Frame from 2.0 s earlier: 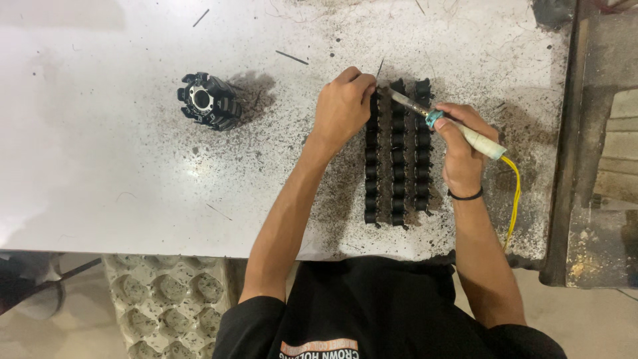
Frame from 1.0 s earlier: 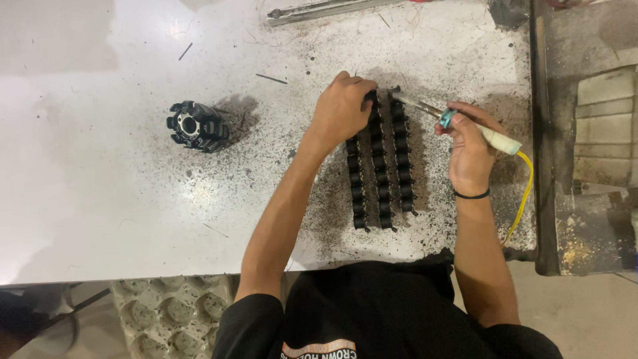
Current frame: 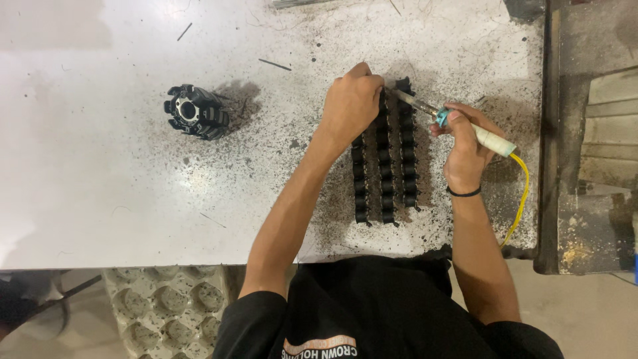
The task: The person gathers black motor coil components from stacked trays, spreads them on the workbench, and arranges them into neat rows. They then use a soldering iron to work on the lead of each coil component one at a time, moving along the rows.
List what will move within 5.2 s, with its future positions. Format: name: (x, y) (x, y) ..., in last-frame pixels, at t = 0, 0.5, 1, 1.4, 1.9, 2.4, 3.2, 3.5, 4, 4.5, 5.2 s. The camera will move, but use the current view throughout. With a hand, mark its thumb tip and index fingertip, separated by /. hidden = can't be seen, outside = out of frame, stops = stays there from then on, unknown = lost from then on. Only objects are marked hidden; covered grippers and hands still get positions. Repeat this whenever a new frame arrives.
cream soldering iron with teal collar and yellow cord: (449, 121) (449, 120) (449, 118) (453, 136) (456, 134) (455, 131) (451, 134) (451, 135) (455, 156) stops
thin solder wire: (383, 87) (383, 86) (384, 88) (383, 100) (385, 101) (387, 102) (383, 102) (385, 100) (386, 119) stops
left hand: (378, 85)/(382, 85) (377, 87)/(382, 81) (381, 81)/(380, 80) (373, 106)/(378, 98) (376, 105)/(380, 102) (375, 106)/(379, 102) (377, 107)/(380, 102) (378, 104)/(380, 99) (374, 126)/(383, 117) (379, 123)/(384, 120) (383, 123)/(382, 121)
right hand: (456, 113)/(449, 108) (457, 114)/(451, 106) (456, 111)/(448, 103) (456, 132)/(451, 121) (461, 127)/(453, 119) (463, 124)/(454, 119) (458, 128)/(451, 119) (455, 130)/(448, 120) (459, 152)/(455, 142) (466, 145)/(455, 139) (462, 150)/(455, 142)

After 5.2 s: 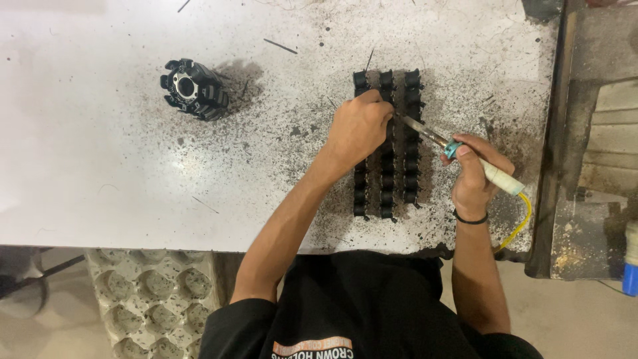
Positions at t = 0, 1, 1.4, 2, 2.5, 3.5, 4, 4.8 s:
cream soldering iron with teal collar and yellow cord: (459, 154) (477, 153) (456, 176) (459, 173) (455, 175) (454, 175) (460, 193) (462, 188)
thin solder wire: (394, 112) (392, 106) (392, 130) (393, 130) (392, 127) (394, 125) (392, 149) (394, 148)
left hand: (387, 115)/(387, 114) (388, 110)/(385, 107) (381, 135)/(386, 130) (381, 138)/(389, 131) (383, 132)/(388, 130) (385, 131)/(386, 128) (381, 154)/(387, 148) (385, 154)/(390, 149)
right hand: (466, 149)/(459, 140) (484, 150)/(477, 140) (461, 172)/(458, 162) (467, 169)/(460, 162) (464, 173)/(456, 162) (459, 170)/(455, 158) (465, 189)/(461, 178) (471, 186)/(464, 177)

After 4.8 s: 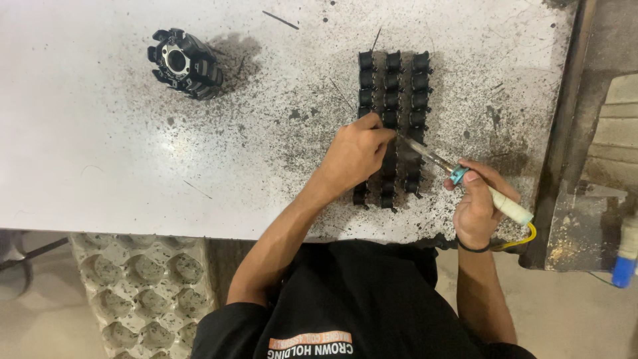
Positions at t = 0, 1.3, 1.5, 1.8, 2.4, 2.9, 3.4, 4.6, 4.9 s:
cream soldering iron with teal collar and yellow cord: (464, 178) (479, 182) (471, 199) (458, 205) (468, 195) (461, 200) (459, 204) (459, 222) (465, 215)
thin solder wire: (397, 135) (393, 141) (392, 142) (396, 153) (396, 153) (396, 153) (396, 153) (397, 171) (394, 172)
left hand: (387, 141)/(392, 135) (389, 138)/(388, 131) (381, 148)/(387, 138) (381, 163)/(391, 152) (384, 165)/(392, 154) (384, 162)/(391, 155) (381, 160)/(389, 154) (382, 184)/(388, 176) (384, 184)/(389, 172)
right hand: (473, 176)/(466, 167) (487, 181)/(482, 168) (485, 198)/(481, 183) (464, 205)/(462, 188) (477, 193)/(470, 185) (466, 196)/(463, 184) (465, 199)/(463, 185) (466, 219)/(462, 205) (474, 213)/(467, 203)

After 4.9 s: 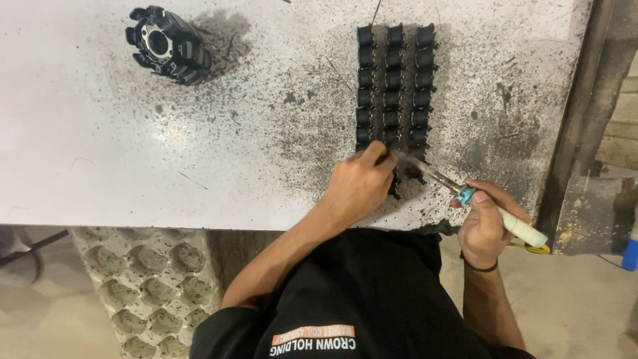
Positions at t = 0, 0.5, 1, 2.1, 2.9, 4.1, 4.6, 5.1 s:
cream soldering iron with teal collar and yellow cord: (472, 198) (465, 204) (469, 203) (463, 228) (465, 224) (485, 228) (465, 241) (467, 236)
thin solder wire: (397, 156) (398, 153) (397, 149) (396, 173) (393, 171) (388, 180) (394, 188) (392, 190)
left hand: (386, 169)/(391, 157) (388, 160)/(393, 154) (388, 158)/(391, 153) (384, 184)/(395, 174) (380, 186)/(390, 172) (378, 190)/(382, 179) (379, 211)/(390, 191) (381, 207)/(390, 193)
right hand: (481, 197)/(474, 186) (477, 203)/(477, 189) (476, 204)/(471, 188) (471, 228)/(466, 209) (471, 222)/(464, 206) (498, 227)/(486, 214) (473, 243)/(466, 227) (473, 238)/(466, 224)

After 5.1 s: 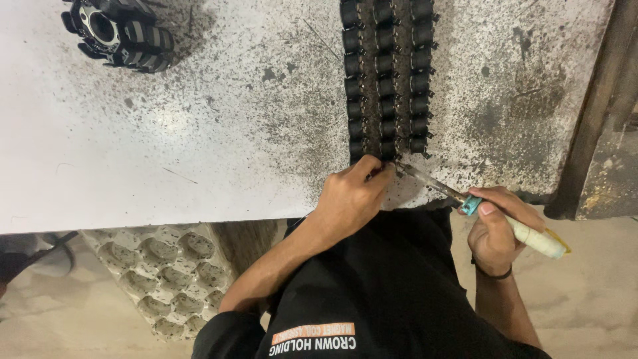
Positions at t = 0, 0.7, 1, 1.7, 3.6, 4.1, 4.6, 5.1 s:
cream soldering iron with teal collar and yellow cord: (478, 208) (478, 212) (473, 216) (568, 229) (626, 170) outside stops
blue-handled soldering iron with green cord: hidden hidden hidden hidden outside outside outside (516, 165)
thin solder wire: (394, 165) (394, 163) (394, 162) hidden (442, 310) (472, 308) (505, 220) (525, 206)
left hand: (383, 183)/(391, 168) (379, 179)/(388, 165) (380, 180)/(388, 164) outside outside outside (486, 215)/(504, 220) (520, 201)/(534, 200)
right hand: (486, 210)/(477, 195) (488, 214)/(483, 199) (479, 216)/(477, 199) (576, 229)/(577, 221) (592, 197)/(616, 188) (635, 182)/outside (619, 214)/(634, 223) (501, 214)/(527, 215)

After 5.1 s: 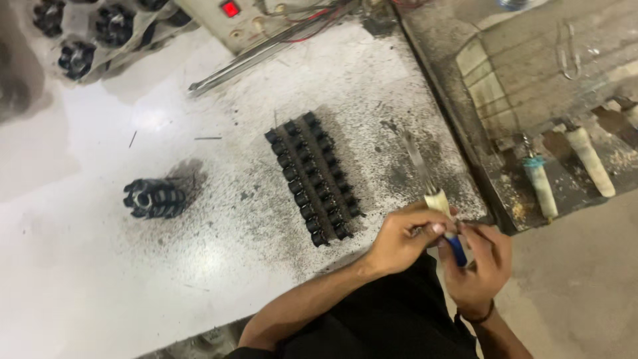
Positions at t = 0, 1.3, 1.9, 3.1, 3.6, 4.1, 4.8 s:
blue-handled soldering iron with green cord: (437, 202) (386, 121) (387, 124) (389, 120) (392, 118) (400, 131) (399, 132)
thin solder wire: (449, 229) (313, 113) (318, 115) (316, 116) (315, 115) (322, 127) (325, 127)
left hand: (443, 227)/(453, 223) (309, 117)/(311, 112) (313, 115)/(315, 117) (313, 119)/(313, 116) (312, 114)/(310, 112) (317, 134)/(317, 129) (319, 132)/(322, 130)
right hand: (445, 244)/(462, 238) (383, 115)/(379, 108) (381, 119)/(377, 112) (385, 116)/(381, 109) (388, 113)/(383, 107) (397, 124)/(393, 119) (395, 124)/(390, 120)

